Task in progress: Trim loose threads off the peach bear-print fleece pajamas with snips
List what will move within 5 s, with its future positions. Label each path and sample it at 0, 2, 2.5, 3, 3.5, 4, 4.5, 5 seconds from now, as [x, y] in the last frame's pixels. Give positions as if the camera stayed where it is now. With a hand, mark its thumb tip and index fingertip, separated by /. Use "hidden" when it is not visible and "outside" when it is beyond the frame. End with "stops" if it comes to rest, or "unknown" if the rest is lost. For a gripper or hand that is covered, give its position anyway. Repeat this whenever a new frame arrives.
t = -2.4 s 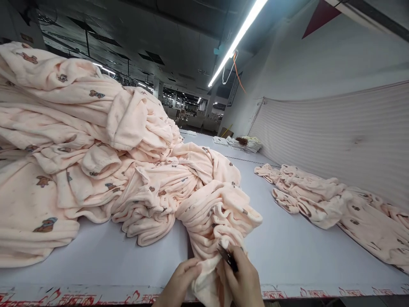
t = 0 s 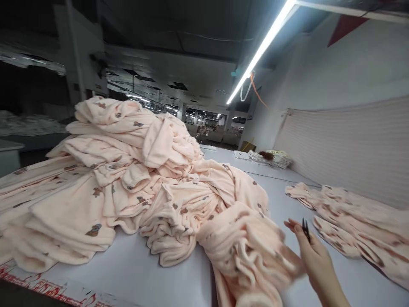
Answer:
black thread snips: [306, 230] [251, 235] [271, 247] [334, 301] outside outside outside outside
bunch of peach bear-print fleece pajamas: [214, 186] [230, 212] [237, 226] [238, 225] [242, 227] [243, 237] [245, 238] [251, 237]
right hand: [296, 225]/[288, 222] [246, 236]/[236, 229] [272, 248]/[264, 235] [323, 291]/[309, 280] outside outside outside outside

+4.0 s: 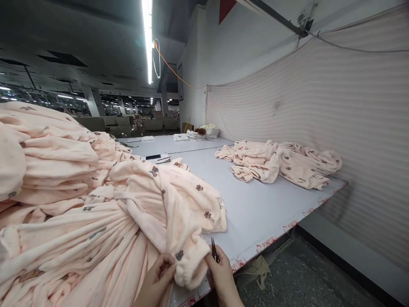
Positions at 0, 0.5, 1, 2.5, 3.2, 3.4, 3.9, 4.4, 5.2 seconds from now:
black thread snips: [214, 252] [213, 267] [212, 247] [221, 244] [218, 239] [210, 235] [215, 238] [213, 236] [212, 240]
left hand: [176, 265]/[175, 270] [183, 258]/[181, 250] [195, 254]/[203, 251] [156, 229]/[155, 225] [190, 242]/[194, 240] [190, 240]/[192, 235] [192, 246]/[188, 235] [194, 236]/[200, 238] [200, 233]/[202, 234]
right hand: [206, 249]/[205, 251] [201, 263]/[202, 250] [209, 243]/[215, 250] [211, 243]/[209, 242] [213, 236]/[208, 232] [202, 235]/[200, 233] [205, 233]/[203, 236] [204, 237]/[207, 241] [209, 244]/[204, 238]

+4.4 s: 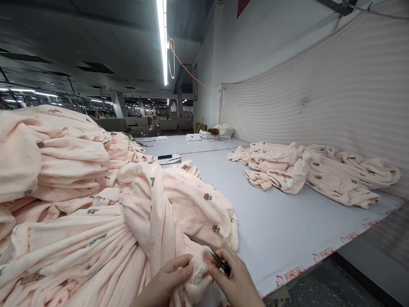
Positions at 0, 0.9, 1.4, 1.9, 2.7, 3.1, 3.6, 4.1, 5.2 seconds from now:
black thread snips: [220, 262] [219, 267] [231, 269] [233, 252] [237, 231] [246, 231] [236, 243] [237, 215] [245, 237]
bunch of peach bear-print fleece pajamas: [163, 223] [171, 224] [169, 228] [172, 222] [178, 213] [179, 213] [177, 214] [176, 212] [177, 216]
left hand: [196, 264]/[204, 265] [205, 259]/[207, 261] [192, 267]/[195, 270] [223, 276]/[221, 260] [222, 229]/[218, 225] [224, 243]/[230, 242] [220, 241]/[226, 233] [212, 236]/[218, 226] unknown
right hand: [209, 262]/[213, 267] [215, 273]/[209, 263] [220, 265]/[215, 262] unknown

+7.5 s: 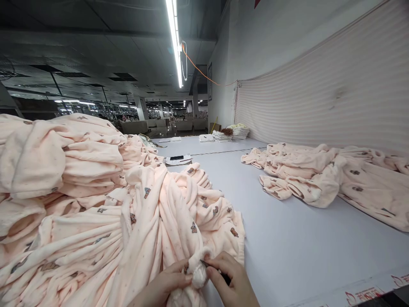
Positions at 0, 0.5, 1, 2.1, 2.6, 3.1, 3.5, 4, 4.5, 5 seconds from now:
black thread snips: [219, 272] [244, 255] [251, 253] [239, 268] [247, 245] [242, 241] [241, 242] [231, 256] [243, 252] [258, 255]
bunch of peach bear-print fleece pajamas: [162, 229] [163, 228] [177, 228] [177, 228] [176, 224] [176, 220] [177, 223] [175, 225] stops
right hand: [208, 270]/[201, 268] [243, 264]/[234, 246] [242, 248]/[238, 256] [230, 265]/[227, 258] [237, 238]/[234, 236] [232, 235]/[228, 231] [233, 239]/[233, 237] [227, 256]/[221, 245] [230, 250]/[224, 243] [247, 247]/[242, 257]

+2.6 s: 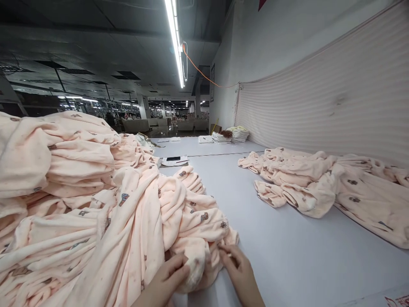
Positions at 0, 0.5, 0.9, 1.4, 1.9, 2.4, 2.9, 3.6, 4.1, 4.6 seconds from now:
black thread snips: [231, 257] [225, 252] [223, 254] [210, 270] [223, 267] [241, 269] [223, 245] [217, 263] [210, 271] [205, 275]
bunch of peach bear-print fleece pajamas: [157, 232] [158, 228] [157, 231] [153, 235] [153, 236] [156, 236] [154, 234] [154, 238] stops
left hand: [193, 269]/[194, 280] [211, 259]/[209, 244] [199, 257]/[205, 250] [192, 267]/[201, 254] [192, 268]/[200, 261] [184, 258]/[188, 271] [168, 284]/[178, 285] [197, 269]/[197, 270] [189, 273]/[197, 266] [184, 277]/[196, 263]
right hand: [221, 249]/[219, 246] [215, 245]/[212, 240] [215, 250]/[216, 249] [205, 270]/[200, 257] [208, 264]/[204, 256] [230, 259]/[225, 270] [224, 248]/[221, 239] [213, 261]/[212, 266] [206, 271]/[202, 266] [194, 272]/[191, 275]

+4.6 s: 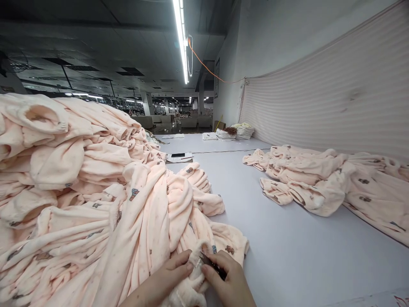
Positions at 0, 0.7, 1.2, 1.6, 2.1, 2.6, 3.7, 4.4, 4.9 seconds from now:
black thread snips: [213, 266] [219, 261] [235, 267] [247, 280] [246, 242] [240, 251] [243, 251] [236, 262] [224, 206]
bunch of peach bear-print fleece pajamas: [162, 230] [163, 228] [164, 228] [164, 228] [166, 226] [167, 223] [167, 223] [167, 222] [161, 214]
left hand: [194, 267]/[205, 255] [194, 262]/[203, 253] [198, 278]/[208, 269] [200, 284]/[199, 290] [224, 286]/[221, 269] [217, 259]/[220, 245] [225, 252]/[226, 260] [219, 246]/[228, 259] unknown
right hand: [204, 263]/[200, 266] [207, 256]/[203, 265] [217, 264]/[216, 253] [235, 273]/[231, 287] [243, 243]/[240, 241] [239, 252]/[239, 253] [238, 252]/[238, 251] [230, 259]/[227, 255] [222, 209]/[222, 209]

